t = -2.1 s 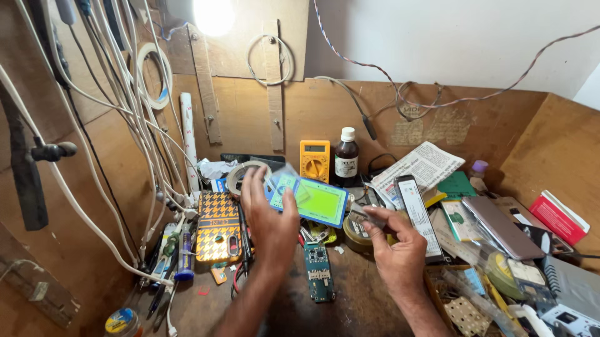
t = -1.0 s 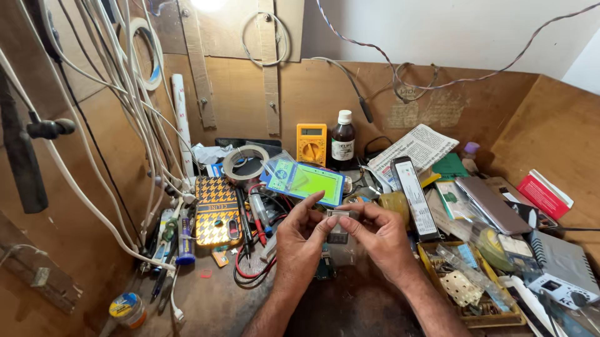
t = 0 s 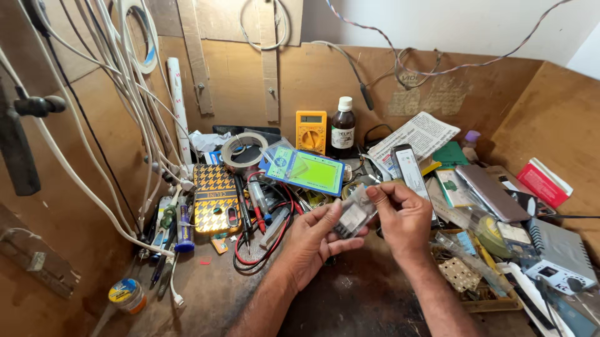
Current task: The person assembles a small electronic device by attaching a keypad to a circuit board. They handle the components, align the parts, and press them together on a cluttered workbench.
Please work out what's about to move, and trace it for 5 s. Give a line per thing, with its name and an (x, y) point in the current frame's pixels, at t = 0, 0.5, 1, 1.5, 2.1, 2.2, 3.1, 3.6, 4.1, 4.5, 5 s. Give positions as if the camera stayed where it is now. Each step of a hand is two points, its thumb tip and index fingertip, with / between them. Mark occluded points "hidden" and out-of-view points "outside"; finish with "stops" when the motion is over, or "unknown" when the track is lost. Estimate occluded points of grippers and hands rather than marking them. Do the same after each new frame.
green phone circuit board with screen and keypad: (322, 245) (322, 245) (322, 245) (322, 245) (336, 213) (345, 216) (328, 220) (315, 217) (336, 237) (334, 257) (306, 230)
black phone battery: (352, 218) (311, 187) (347, 215) (362, 210) (366, 208) (366, 209) (364, 213) (376, 256) (383, 251) (383, 256) (370, 252)
small clear plastic battery sleeve: (357, 208) (393, 229) hidden hidden hidden hidden hidden hidden hidden hidden hidden
left hand: (337, 205)/(355, 205) (303, 188)/(302, 178) (334, 214)/(333, 198) (335, 235)/(300, 198) (318, 220)/(286, 196) (321, 210)/(301, 191) (301, 205)/(319, 202) (304, 206)/(300, 192) (295, 197)/(330, 218) (330, 229)/(345, 229) (298, 204)/(319, 202)
right hand: (369, 188)/(370, 193) (413, 208)/(416, 205) (351, 214)/(351, 209) (362, 206)/(370, 206) (365, 208)/(373, 209) (367, 208)/(376, 209) (365, 212)/(374, 211) (359, 216)/(356, 218) (367, 214)/(363, 215) (361, 220)/(354, 220) (361, 221)/(348, 216)

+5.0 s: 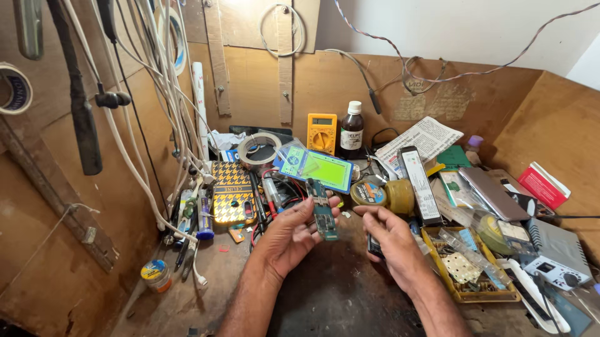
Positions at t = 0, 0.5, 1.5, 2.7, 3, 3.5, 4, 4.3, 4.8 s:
green phone circuit board with screen and keypad: (322, 210) (313, 204) (309, 210) (305, 208) (298, 201) (303, 201) (306, 200) (309, 202) (310, 202)
black phone battery: (374, 245) (371, 227) (350, 201) (350, 198) (348, 223) (343, 227) stops
small clear plastic battery sleeve: hidden hidden (389, 255) (389, 255) (389, 255) (389, 255) (389, 255) (389, 255) (389, 238)
left hand: (308, 198)/(328, 197) (304, 196)/(314, 197) (312, 197)/(325, 199) (311, 195)/(325, 201) (301, 187)/(317, 188) (301, 190)/(311, 190) (300, 191)/(310, 192) (303, 193)/(314, 194) (308, 194)/(322, 195)
right hand: (366, 216)/(354, 211) (380, 211)/(375, 206) (362, 200)/(353, 197) (364, 193)/(359, 184) (360, 213)/(357, 205) (385, 231)/(388, 228) (351, 216)/(359, 215) (396, 234)/(417, 222) (404, 225)/(410, 223)

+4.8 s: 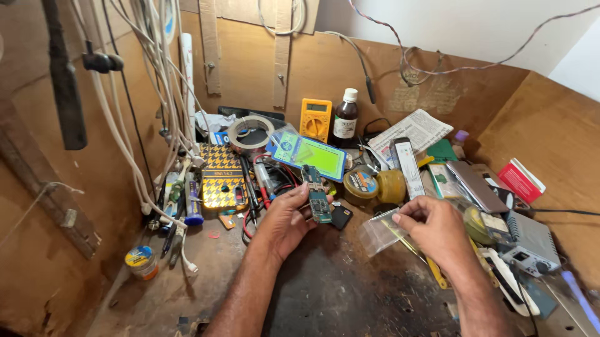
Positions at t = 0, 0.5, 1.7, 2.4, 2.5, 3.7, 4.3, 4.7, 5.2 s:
green phone circuit board with screen and keypad: (317, 194) (317, 195) (324, 207) (329, 208) (328, 208) (326, 209) (327, 210) (332, 212) (341, 205)
small clear plastic battery sleeve: (382, 232) (374, 229) (320, 206) (325, 210) (325, 210) (327, 209) (328, 210) (333, 216) (341, 209)
left hand: (304, 185)/(317, 187) (304, 185)/(316, 190) (290, 175)/(325, 185) (325, 213)/(325, 193) (324, 213)/(325, 193) (328, 223)/(323, 195) (327, 224)/(321, 191) (326, 210)/(326, 190) (336, 213)/(333, 206)
right hand: (398, 219)/(403, 218) (390, 221)/(395, 220) (337, 199)/(338, 197) (339, 201)/(340, 200) (339, 201)/(339, 200) (336, 214)/(341, 206) (339, 220)/(341, 212) (340, 217)/(340, 217) (351, 209)/(353, 209)

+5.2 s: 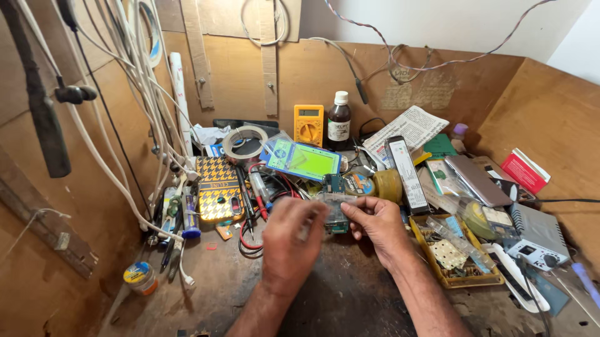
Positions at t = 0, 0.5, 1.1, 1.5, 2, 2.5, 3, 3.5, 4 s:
green phone circuit board with screen and keypad: (335, 204) (325, 210) (323, 212) (321, 208) (318, 206) stops
small clear plastic battery sleeve: (336, 209) (326, 217) (324, 217) (322, 213) (318, 211) stops
left hand: (325, 214)/(321, 207) (316, 208)/(308, 200) (313, 208)/(310, 208) (309, 205)/(308, 205) (306, 201)/(305, 201) (306, 202)/(306, 200) (307, 203)/(310, 203) stops
right hand: (345, 208)/(347, 208) (334, 213)/(335, 217) (335, 204)/(330, 210) (332, 203)/(332, 202) (331, 218)/(330, 207) (331, 219)/(326, 211) stops

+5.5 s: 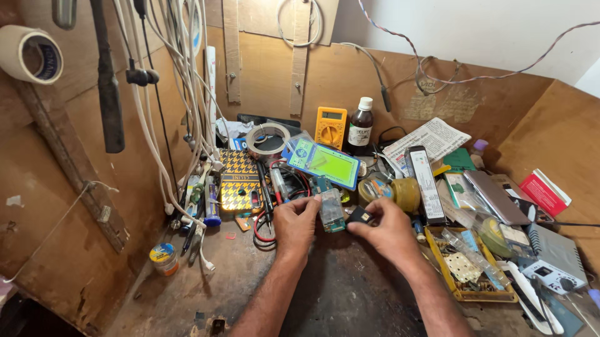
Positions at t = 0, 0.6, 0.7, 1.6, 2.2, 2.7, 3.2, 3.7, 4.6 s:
green phone circuit board with screen and keypad: (329, 205) (339, 219) (339, 219) (340, 225) stops
black phone battery: (360, 218) (346, 211) (345, 212) (340, 220) stops
small clear plastic battery sleeve: (331, 207) (337, 224) (336, 224) (334, 230) (336, 233) (336, 233) hidden hidden hidden
left hand: (318, 196)/(320, 202) (332, 206)/(336, 212) (331, 207)/(335, 211) (330, 208)/(336, 212) (332, 208)/(336, 213) (329, 208)/(336, 213) (336, 244)/(341, 215) (335, 240)/(336, 214) (336, 243)/(342, 212)
right hand: (350, 227)/(367, 213) (354, 207)/(351, 199) (352, 208)/(350, 202) (347, 214)/(346, 207) (343, 216)/(343, 206) (341, 218)/(342, 204) (344, 219)/(342, 210) (348, 234)/(339, 209) (347, 236)/(340, 212)

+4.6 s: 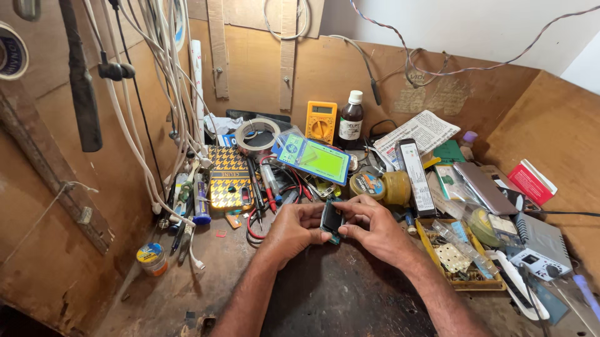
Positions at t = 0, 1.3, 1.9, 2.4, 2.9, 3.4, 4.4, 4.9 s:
green phone circuit board with screen and keypad: (330, 223) (333, 227) (333, 226) (337, 222) (341, 211) (349, 197) (354, 192) (353, 191)
small clear plastic battery sleeve: hidden hidden hidden hidden (348, 223) (354, 213) (357, 208) (355, 208)
left hand: (328, 239)/(334, 207) (331, 243)/(335, 209) (332, 243)/(338, 209) (328, 207)/(329, 203) (318, 194)/(333, 204) (320, 198)/(318, 181) (337, 176)/(347, 164) (348, 185)/(356, 178)
right hand: (339, 232)/(332, 208) (341, 238)/(335, 210) (340, 239)/(338, 211) (343, 233)/(342, 210) (355, 216)/(345, 204) (376, 198)/(360, 191) (379, 191)/(359, 186) (377, 191)/(358, 185)

